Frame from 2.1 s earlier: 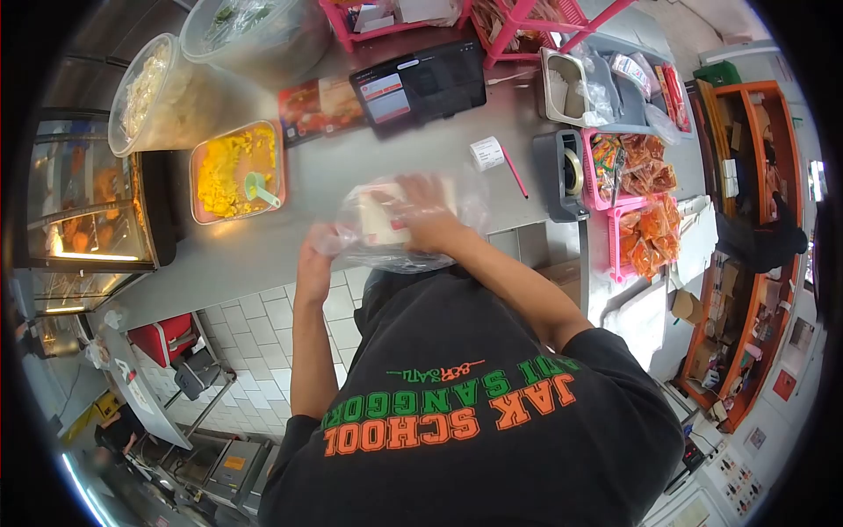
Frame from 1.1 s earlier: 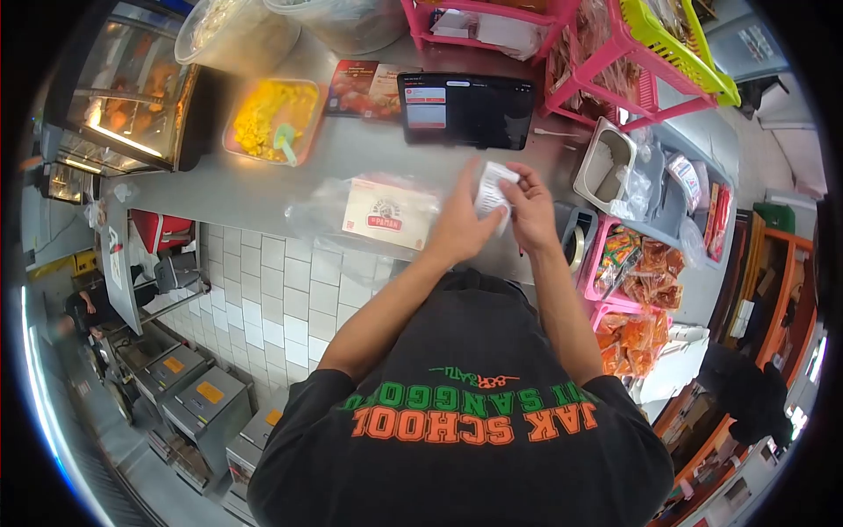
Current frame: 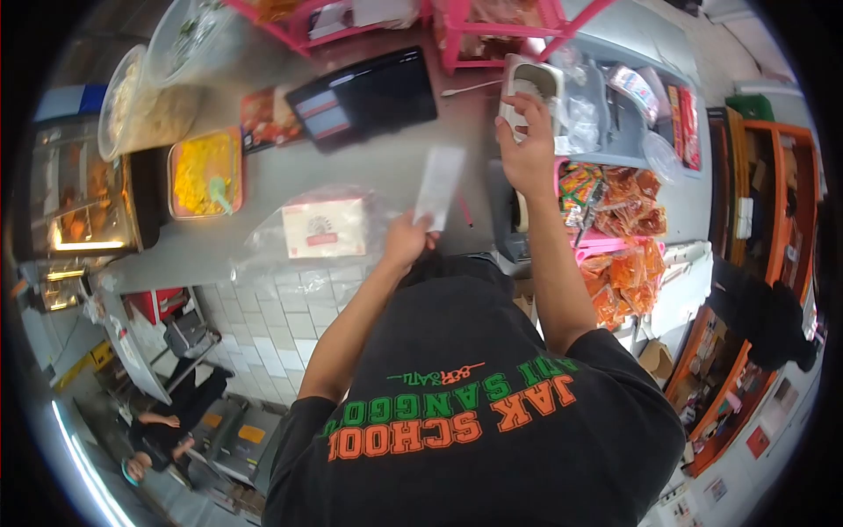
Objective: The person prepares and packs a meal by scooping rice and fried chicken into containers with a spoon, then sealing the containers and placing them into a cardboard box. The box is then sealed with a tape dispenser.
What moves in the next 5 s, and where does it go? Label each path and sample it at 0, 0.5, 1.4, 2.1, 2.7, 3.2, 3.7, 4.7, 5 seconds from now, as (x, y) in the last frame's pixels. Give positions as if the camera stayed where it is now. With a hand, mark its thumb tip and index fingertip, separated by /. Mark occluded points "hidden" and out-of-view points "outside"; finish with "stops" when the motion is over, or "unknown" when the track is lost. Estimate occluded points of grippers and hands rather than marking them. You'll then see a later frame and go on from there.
cream and red meal box: (325, 228) (325, 228) (325, 228) (325, 228) (325, 228) (325, 228) (325, 228) (325, 228) (309, 218)
clear plastic carrier bag: (311, 235) (311, 235) (311, 235) (311, 235) (311, 235) (311, 235) (307, 245) (266, 234) (282, 216)
white printed receipt: (439, 188) (436, 185) (389, 183) stops
clear disposable plastic glove: (580, 121) (577, 121) (623, 123) (649, 131) (639, 175) (501, 176) hidden hidden hidden
left hand: (432, 216)/(435, 216) (440, 212)/(443, 217) (453, 207)/(440, 173) (479, 212)/(476, 184) (570, 162)/(589, 141) (516, 196)/(513, 166) (254, 269)/(227, 247) (188, 293)/(176, 243) (295, 253)/(272, 215)
right hand: (507, 120)/(514, 99) (588, 143)/(591, 136) (666, 144)/(671, 144) (705, 162)/(704, 165) (704, 223)/(708, 214) (520, 185)/(514, 168) (309, 276)/(307, 274) (321, 266)/(333, 196) (297, 240)/(299, 213)

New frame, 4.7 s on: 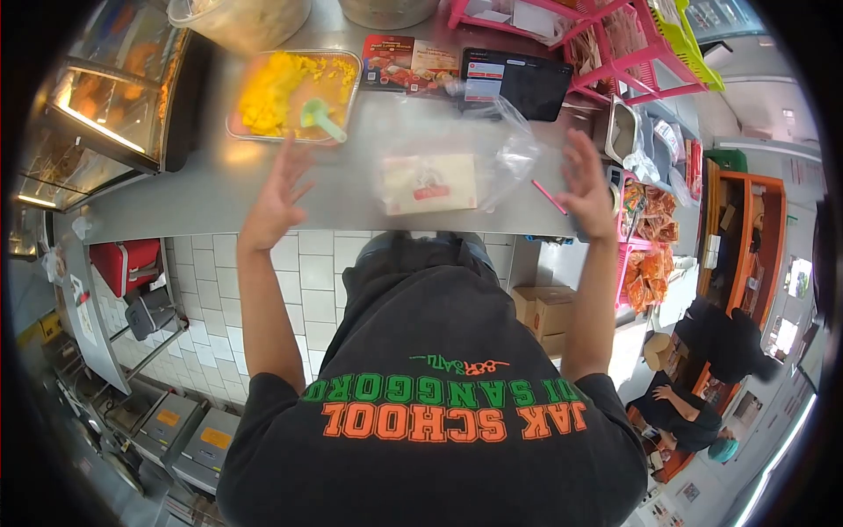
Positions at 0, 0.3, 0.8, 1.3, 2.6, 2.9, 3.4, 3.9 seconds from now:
cream and red meal box: (428, 182) (424, 174) (438, 191) (439, 198) (463, 178) (463, 188) (460, 188) (473, 184)
clear plastic carrier bag: (450, 161) (431, 157) (461, 191) (454, 171) (479, 175) (475, 181) (468, 181) (481, 175)
white plastic spoon: hidden hidden hidden hidden hidden hidden (621, 125) (633, 139)
left hand: (330, 198)/(308, 132) (445, 197)/(442, 148) (488, 240)/(487, 220) (417, 225)/(444, 171) (475, 198)/(471, 182) (476, 194)/(473, 185) (471, 195)/(468, 186) (493, 188)/(481, 177)
right hand: (542, 200)/(560, 146) (429, 188)/(441, 161) (444, 216)/(454, 189) (463, 199)/(461, 177) (512, 187)/(499, 166) (620, 129)/(621, 129) (614, 136)/(617, 141) (633, 134)/(632, 138)

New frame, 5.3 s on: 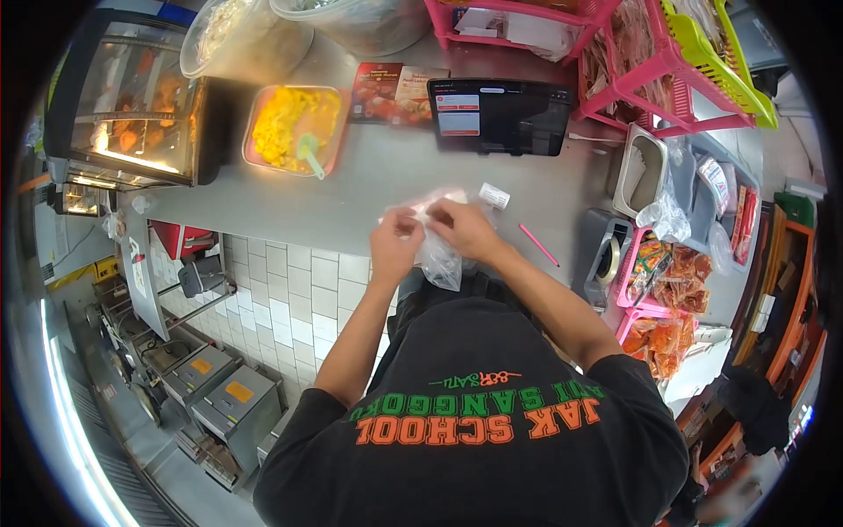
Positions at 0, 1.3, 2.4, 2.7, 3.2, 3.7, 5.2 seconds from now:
cream and red meal box: (427, 213) (426, 216) (434, 236) stops
white printed receipt: (494, 196) (494, 196) (474, 230) (504, 269) (549, 331) (557, 328) (550, 325)
left hand: (419, 228)/(420, 221) (422, 227)/(422, 225) (464, 243)/(472, 235) (509, 293)/(521, 251) (585, 344)/(595, 303) (567, 350)/(563, 344) (576, 314)/(573, 314)
right hand: (432, 226)/(431, 219) (433, 225)/(435, 222) (470, 269)/(484, 253) (500, 318)/(529, 292) (542, 370)/(562, 346) (584, 308)/(593, 302) (545, 349)/(538, 348)

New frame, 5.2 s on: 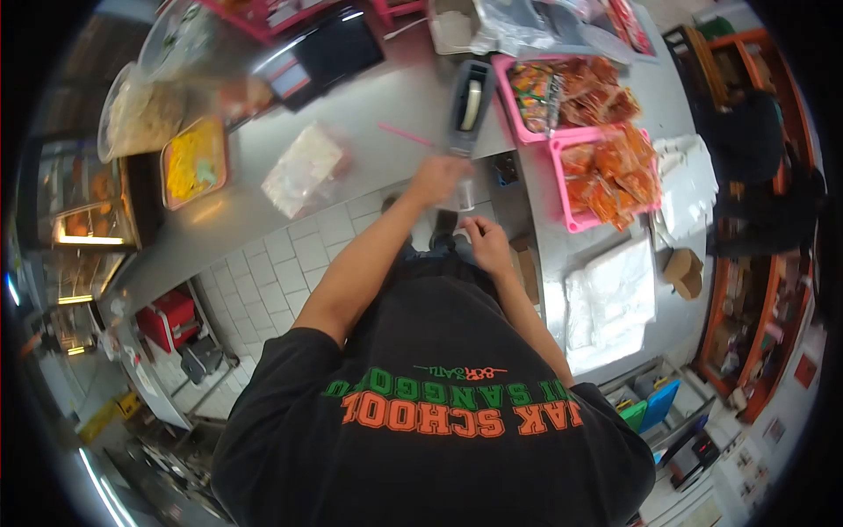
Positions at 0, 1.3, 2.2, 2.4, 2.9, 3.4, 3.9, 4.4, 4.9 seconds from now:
cream and red meal box: (306, 171) (306, 171) (306, 171) (306, 171) (306, 171) (288, 174) (295, 186) (471, 296) (636, 360)
clear plastic carrier bag: (308, 173) (308, 173) (308, 173) (308, 173) (308, 173) (277, 175) (285, 189) (468, 302) (643, 373)
white printed receipt: (464, 200) (316, 161) (306, 176) (306, 176) (306, 176) (304, 172) (325, 184) (491, 294) hidden
left hand: (468, 163)/(473, 170) (289, 132)/(285, 122) (441, 143)/(459, 158) (463, 136)/(481, 161) (448, 160)/(451, 166) (278, 196)/(269, 187) (294, 191)/(286, 163) (405, 264)/(409, 230) (373, 304)/(370, 297)
right hand: (466, 222)/(463, 228) (356, 169)/(365, 173) (466, 137)/(459, 143) (456, 189)/(454, 191) (446, 190)/(448, 190) (308, 204)/(314, 203) (332, 196)/(355, 160) (514, 315)/(515, 289) (635, 361)/(630, 358)

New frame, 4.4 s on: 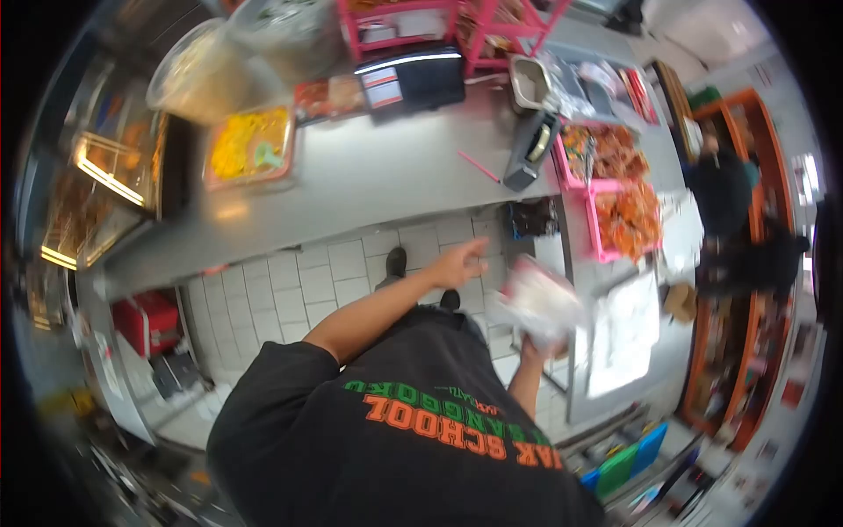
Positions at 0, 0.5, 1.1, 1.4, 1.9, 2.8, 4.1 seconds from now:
cream and red meal box: (540, 300) (648, 378) (610, 433) hidden hidden hidden hidden
clear plastic carrier bag: (537, 306) (655, 388) (615, 442) hidden hidden hidden hidden
orange and navy katsu carton with white inside: hidden hidden hidden hidden hidden (192, 248) (173, 330)
left hand: (482, 271)/(484, 243) (417, 323)/(412, 317) (331, 381)/(331, 386) (285, 422)/(294, 426) (287, 405)/(294, 406) (202, 270)/(201, 268) (170, 343)/(170, 332)
right hand: (564, 325)/(560, 307) (645, 383)/(639, 383) (416, 314)/(424, 300) (346, 345)/(352, 341) (299, 306)/(306, 303) (200, 272)/(188, 264) (172, 308)/(181, 321)

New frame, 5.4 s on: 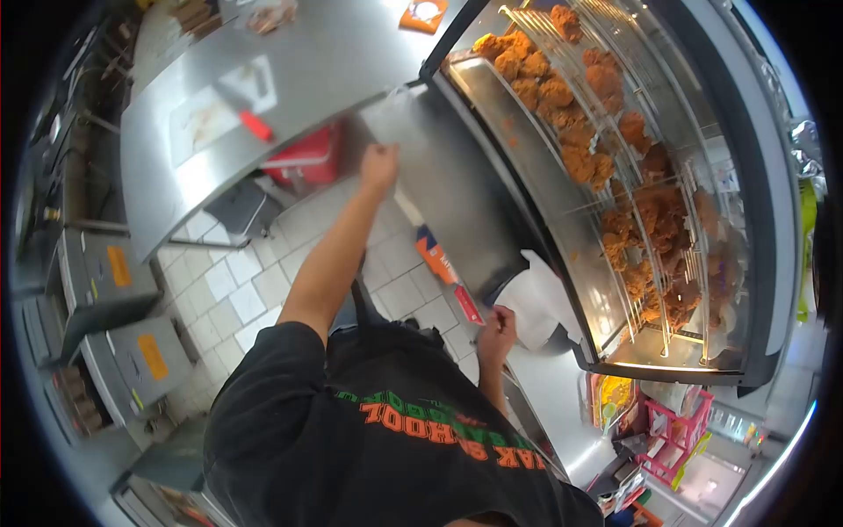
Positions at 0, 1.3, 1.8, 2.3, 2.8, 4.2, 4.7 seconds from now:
fried chicken cutlet: hidden hidden hidden hidden hidden (555, 362) (524, 345)
sliding glass door of food warmer: (652, 270) (652, 270) (652, 270) (637, 277) (603, 166) hidden hidden
left hand: (394, 147)/(391, 154) (561, 321)/(567, 318) (586, 415)/(591, 413) (636, 349)/(663, 349) (590, 287)/(613, 259) (529, 270)/(514, 270) (532, 267)/(520, 271)
right hand: (495, 313)/(497, 307) (615, 309)/(613, 293) (641, 428)/(653, 388) (653, 420)/(658, 407) (718, 337)/(730, 338) (566, 372)/(573, 361) (535, 354)/(535, 347)

